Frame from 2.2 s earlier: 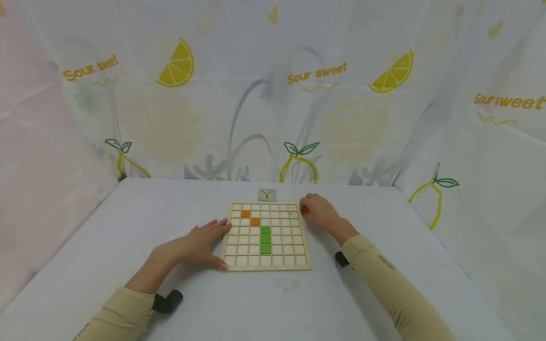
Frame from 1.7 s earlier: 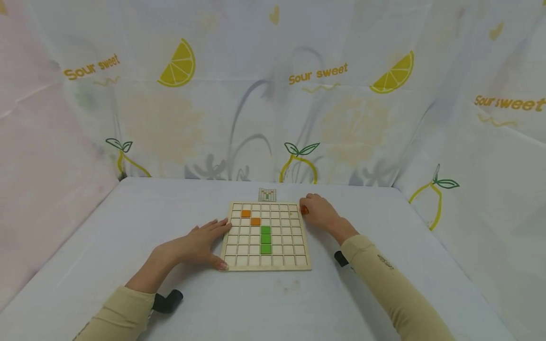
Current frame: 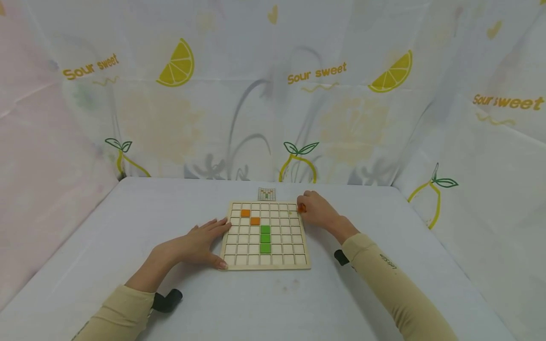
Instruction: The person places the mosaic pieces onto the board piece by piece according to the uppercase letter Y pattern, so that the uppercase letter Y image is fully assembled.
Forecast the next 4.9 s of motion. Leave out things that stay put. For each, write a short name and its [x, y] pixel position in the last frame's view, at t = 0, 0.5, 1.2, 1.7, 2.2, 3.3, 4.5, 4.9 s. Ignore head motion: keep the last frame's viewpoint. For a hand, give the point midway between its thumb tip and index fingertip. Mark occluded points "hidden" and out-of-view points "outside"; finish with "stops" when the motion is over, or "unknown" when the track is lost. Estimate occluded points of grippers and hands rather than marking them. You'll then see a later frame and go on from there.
orange square mosaic tile: [301, 208] [293, 209] [287, 212] [283, 214] [279, 217] [276, 220] stops
right hand: [297, 211] [288, 213] [282, 217] [279, 218] [274, 221] stops

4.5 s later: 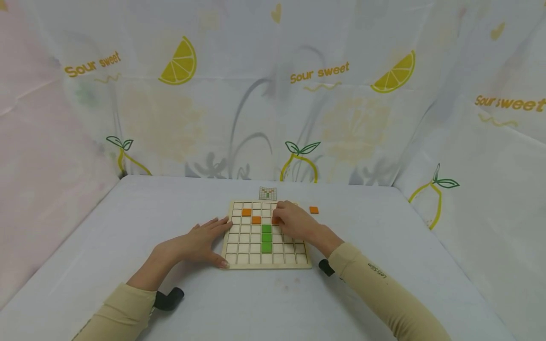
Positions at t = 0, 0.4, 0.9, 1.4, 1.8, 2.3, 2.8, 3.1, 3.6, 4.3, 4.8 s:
right hand: [271, 223] [273, 223] [279, 220] [286, 219] [292, 216] [298, 213] [303, 209] [307, 211] stops

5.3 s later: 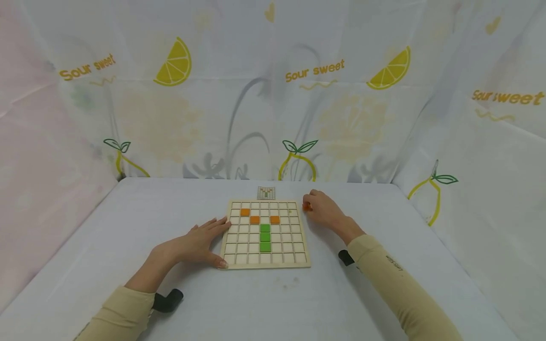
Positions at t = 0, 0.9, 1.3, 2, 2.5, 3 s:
orange square mosaic tile: [307, 207] [295, 208] [290, 210] [285, 211] [285, 212] hidden
right hand: [302, 209] [292, 212] [287, 214] [282, 215] [281, 215] unknown

